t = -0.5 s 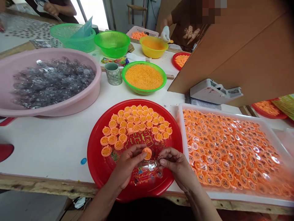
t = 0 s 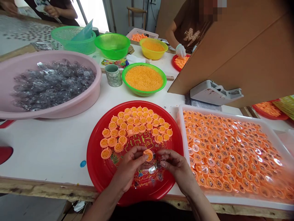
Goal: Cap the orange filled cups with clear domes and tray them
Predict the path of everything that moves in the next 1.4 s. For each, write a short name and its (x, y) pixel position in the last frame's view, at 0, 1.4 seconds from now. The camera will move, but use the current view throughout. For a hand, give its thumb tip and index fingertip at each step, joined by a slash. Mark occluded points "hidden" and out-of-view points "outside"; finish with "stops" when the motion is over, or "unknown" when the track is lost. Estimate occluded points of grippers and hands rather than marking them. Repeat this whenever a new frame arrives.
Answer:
orange filled cup: (148, 155) (153, 159)
clear plastic dome: (158, 163) (154, 158)
left hand: (150, 154)/(148, 150) (154, 158)/(156, 151)

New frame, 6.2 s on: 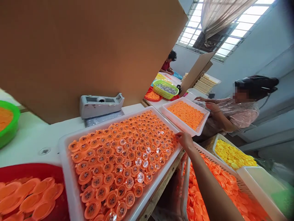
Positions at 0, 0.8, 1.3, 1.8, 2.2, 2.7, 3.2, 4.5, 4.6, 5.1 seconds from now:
right hand: (176, 135)/(177, 133) outside unknown

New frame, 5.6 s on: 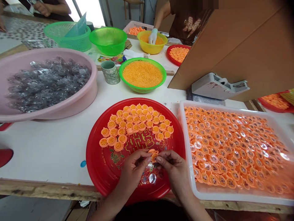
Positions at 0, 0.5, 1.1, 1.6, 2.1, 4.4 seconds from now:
orange filled cup: (153, 155) (152, 154) (153, 158) (153, 160) (154, 156) (194, 108)
clear plastic dome: (155, 157) (152, 153) (153, 156) (153, 159) (154, 156) (195, 108)
left hand: (151, 157)/(153, 157) (152, 158)/(150, 150) (154, 162)/(156, 152) (152, 162)/(156, 154) (151, 156)/(152, 153) (149, 168)/(155, 164)
right hand: (157, 157)/(159, 157) (155, 159)/(158, 159) (162, 164)/(156, 164) (159, 164)/(156, 157) (158, 163)/(157, 159) (192, 104)/(189, 106)

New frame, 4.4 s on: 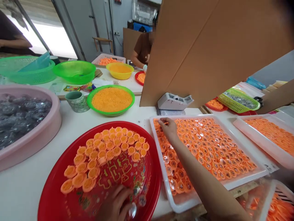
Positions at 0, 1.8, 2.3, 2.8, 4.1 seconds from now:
orange filled cup: (136, 157) (105, 194) (109, 195) hidden (129, 202)
clear plastic dome: hidden hidden hidden (128, 194) (129, 202)
left hand: (128, 199)/(134, 192) (108, 199)/(106, 184) (111, 206)/(107, 186) unknown
right hand: (158, 119)/(157, 122) (141, 183)/(136, 187) unknown

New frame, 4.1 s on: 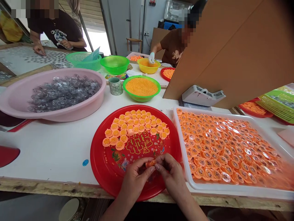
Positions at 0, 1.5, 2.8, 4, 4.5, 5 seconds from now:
orange filled cup: (151, 163) (154, 163) (154, 162) (154, 169) (159, 149) (187, 113)
clear plastic dome: (152, 162) (154, 162) (154, 161) (154, 168) (159, 148) (187, 112)
left hand: (155, 166)/(155, 160) (152, 167)/(151, 166) (151, 162)/(154, 162) (154, 169)/(159, 164) unknown
right hand: (156, 164)/(156, 163) (162, 168)/(157, 168) (159, 170)/(157, 161) (161, 171)/(157, 164) (161, 147)/(163, 144) (186, 107)/(188, 112)

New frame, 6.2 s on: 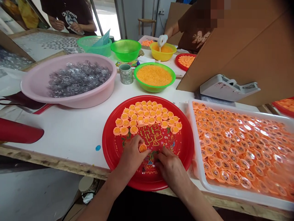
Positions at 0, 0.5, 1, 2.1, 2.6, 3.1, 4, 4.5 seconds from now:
orange filled cup: (143, 148) (150, 152) (160, 159) (155, 152) (177, 128) (220, 113) hidden hidden
clear plastic dome: hidden (163, 155) (161, 158) (154, 151) (179, 126) (221, 111) hidden hidden
orange filled cup: (134, 130) (134, 130) (134, 130) (134, 130) (134, 130) (134, 130) (140, 139) (138, 147)
clear plastic dome: hidden hidden hidden hidden hidden hidden (156, 162) (145, 170)
left hand: (147, 147)/(143, 143) (154, 147)/(154, 143) (167, 162)/(167, 159) (157, 155)/(156, 148) (140, 132)/(139, 127) (134, 136)/(133, 136) (139, 141)/(142, 136) (140, 149)/(141, 144)
right hand: (161, 160)/(155, 162) (165, 150)/(167, 155) (163, 155)/(164, 160) (159, 159)/(159, 150) (181, 129)/(181, 128) (211, 108)/(213, 108) (163, 161)/(154, 161) (154, 166)/(148, 170)

